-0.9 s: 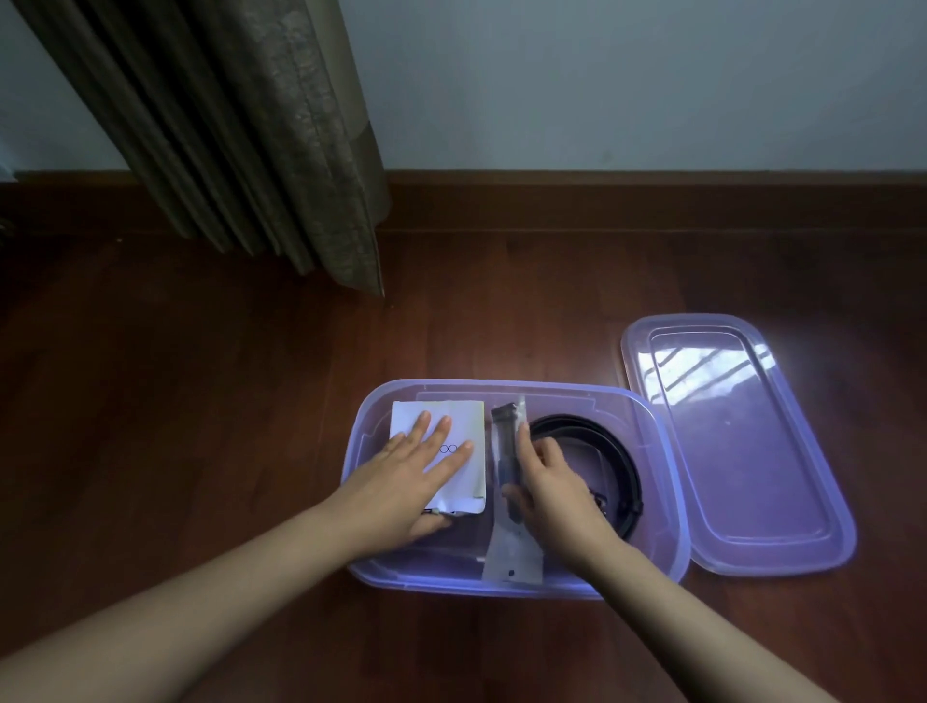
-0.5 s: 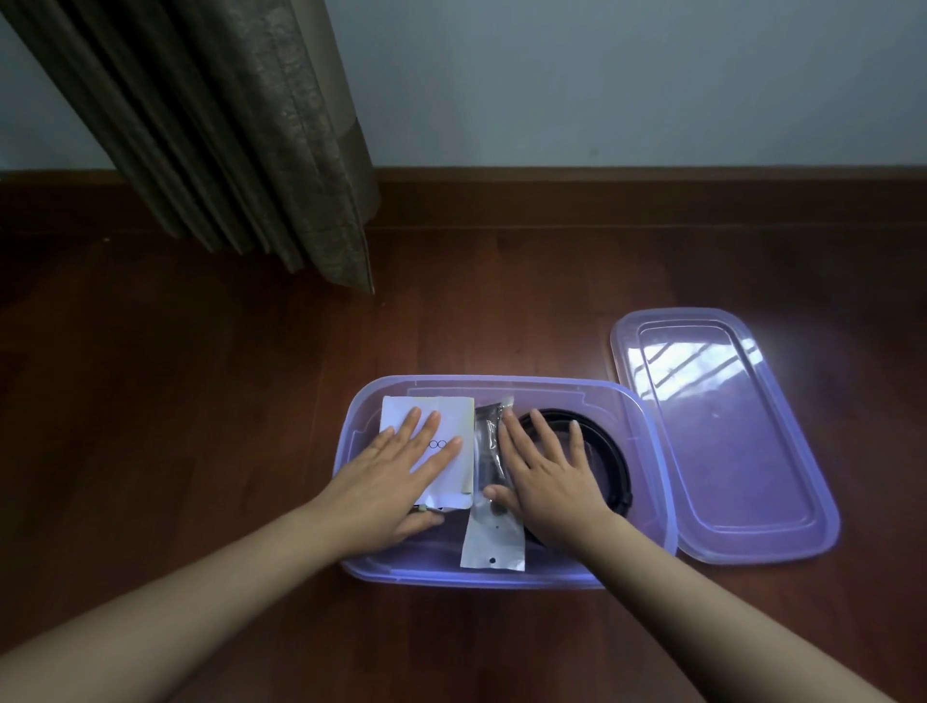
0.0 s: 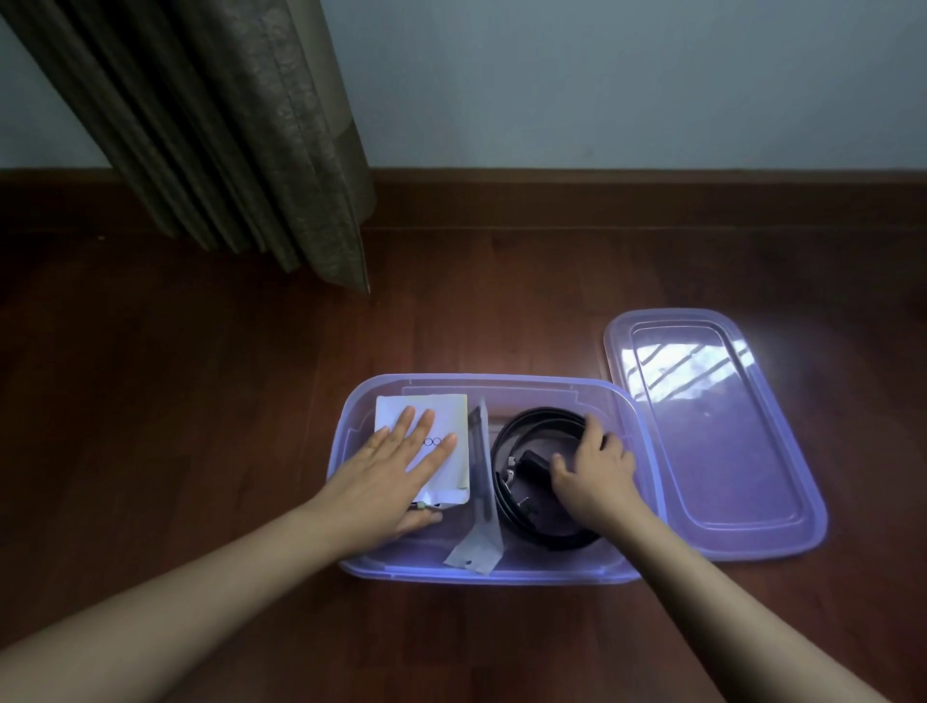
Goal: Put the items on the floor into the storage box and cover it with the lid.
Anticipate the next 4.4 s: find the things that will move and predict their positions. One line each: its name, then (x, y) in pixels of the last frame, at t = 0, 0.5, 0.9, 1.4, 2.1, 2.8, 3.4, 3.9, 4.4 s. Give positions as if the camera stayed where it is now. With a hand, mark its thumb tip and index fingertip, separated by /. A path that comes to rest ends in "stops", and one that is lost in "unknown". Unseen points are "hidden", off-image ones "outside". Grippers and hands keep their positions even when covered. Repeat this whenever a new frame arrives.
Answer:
translucent purple lid: (713, 431) (713, 431) (699, 429) (736, 391) (538, 441) (504, 470) stops
left hand: (438, 512)/(443, 426) (449, 506)/(457, 414) (408, 413)/(374, 353) (400, 404)/(376, 353) (344, 349)/(391, 370) (364, 392)/(353, 379) (341, 405)/(338, 386) (354, 374)/(369, 404) (366, 443)/(364, 494)
right hand: (556, 452)/(591, 410) (677, 391)/(701, 362) (729, 469)/(818, 466) (801, 421)/(831, 441) (615, 396)/(606, 380) (559, 393)/(560, 365) (595, 365)/(599, 355) (609, 372)/(599, 394) (645, 433)/(643, 430)

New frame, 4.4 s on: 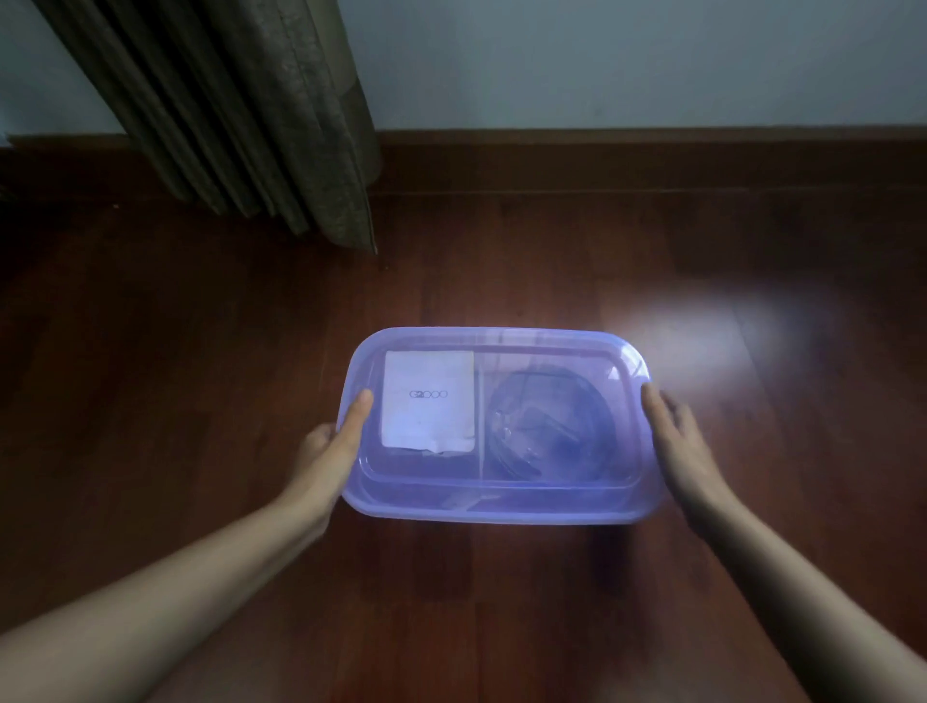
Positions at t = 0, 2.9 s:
translucent purple storage box: (500, 433) (3, 202)
translucent purple lid: (500, 422) (41, 206)
coiled black belt: (550, 426) (122, 218)
left hand: (374, 394)/(373, 445) outside
right hand: (643, 386)/(643, 387) (110, 247)/(154, 214)

